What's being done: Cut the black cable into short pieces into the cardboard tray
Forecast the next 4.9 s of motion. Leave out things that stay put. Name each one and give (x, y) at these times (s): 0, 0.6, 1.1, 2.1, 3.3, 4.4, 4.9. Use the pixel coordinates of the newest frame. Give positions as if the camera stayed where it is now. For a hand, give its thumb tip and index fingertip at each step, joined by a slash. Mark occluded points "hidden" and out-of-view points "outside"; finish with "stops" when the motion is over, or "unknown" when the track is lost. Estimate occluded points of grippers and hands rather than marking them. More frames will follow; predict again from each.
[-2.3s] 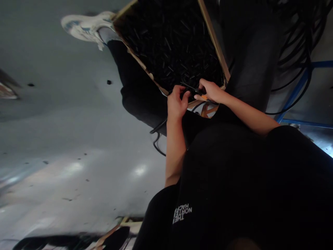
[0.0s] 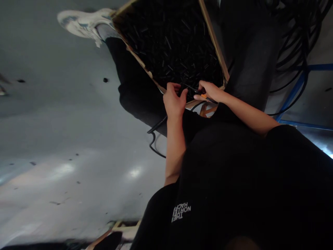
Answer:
long black cable: (156, 127) (153, 130) (154, 134) (154, 135) (156, 125) stops
left hand: (190, 88)/(182, 86) (189, 87)/(187, 95) (189, 89)/(179, 84) (190, 90)/(188, 100) (192, 89)/(186, 87) (188, 91)/(182, 87) (190, 90)/(187, 90)

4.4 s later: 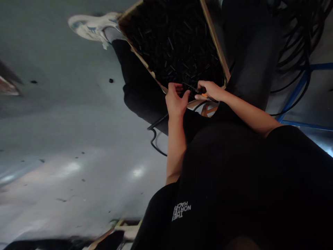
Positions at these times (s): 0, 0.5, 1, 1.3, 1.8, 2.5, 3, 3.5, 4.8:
orange-handled scissors: (199, 92) (200, 91) (201, 95) (201, 96) (202, 96) (201, 94) (202, 92) (201, 83) (200, 90)
long black cable: (156, 124) (155, 124) (153, 125) (152, 126) (152, 138) (158, 127) (156, 126) (152, 120) (143, 118)
left hand: (189, 90)/(183, 86) (191, 89)/(189, 89) (190, 89)/(188, 93) (187, 89)/(187, 97) (184, 86)/(186, 95) (192, 90)/(181, 87) (194, 92)/(192, 90) (190, 77)/(185, 74) (192, 90)/(190, 83)
right hand: (195, 98)/(200, 92) (195, 97)/(198, 91) (196, 99)/(196, 92) (196, 100)/(198, 93) (197, 100)/(199, 95) (195, 98)/(199, 95) (192, 95)/(200, 94) (192, 88)/(200, 88) (193, 95)/(199, 94)

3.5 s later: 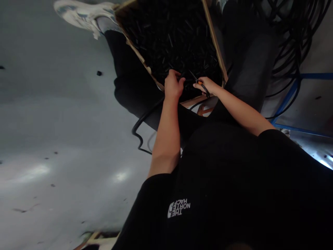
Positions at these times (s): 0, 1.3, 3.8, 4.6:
long black cable: (144, 117) (135, 114) (134, 114) (132, 112)
left hand: (188, 75)/(183, 73) (189, 89)/(187, 82) (185, 78)/(187, 80) (189, 88)/(189, 83)
right hand: (190, 87)/(197, 87) (190, 94)/(196, 93) (193, 90)/(200, 85) (193, 93)/(200, 86)

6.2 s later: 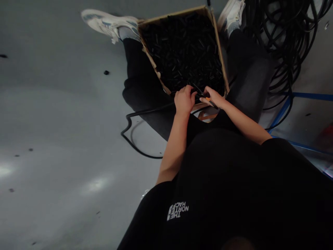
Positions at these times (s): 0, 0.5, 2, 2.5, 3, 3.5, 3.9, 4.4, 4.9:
orange-handled scissors: (206, 97) (192, 85) (195, 93) (196, 88) (196, 84) (200, 91) (202, 96) (196, 84) (202, 90)
long black cable: (143, 112) (135, 113) (137, 110) (138, 109) (134, 106) stops
left hand: (195, 93)/(194, 90) (184, 77)/(183, 82) (188, 89)/(188, 85) (187, 87)/(186, 82) (186, 77)/(184, 78) (189, 83)/(179, 70) (189, 90)/(185, 87) (192, 79)/(189, 77) (190, 82)/(188, 79)
right hand: (199, 99)/(205, 95) (190, 88)/(191, 83) (189, 97)/(194, 90) (187, 91)/(194, 85) (192, 85)/(196, 82) (191, 93)/(199, 89) (194, 97)/(200, 93) (189, 83)/(196, 83) (195, 91)/(201, 89)

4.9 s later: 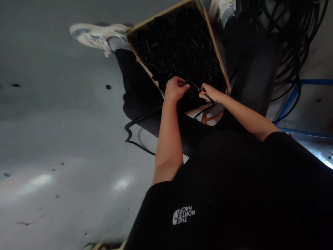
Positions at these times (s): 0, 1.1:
orange-handled scissors: (202, 92) (198, 87)
right hand: (196, 95)/(202, 92) (189, 89)/(198, 87)

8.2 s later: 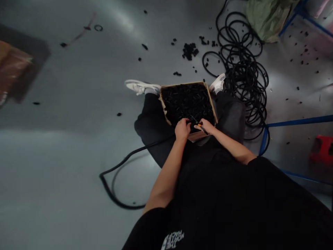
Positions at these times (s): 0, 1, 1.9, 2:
long black cable: (133, 153) (133, 143) (134, 136) (134, 136)

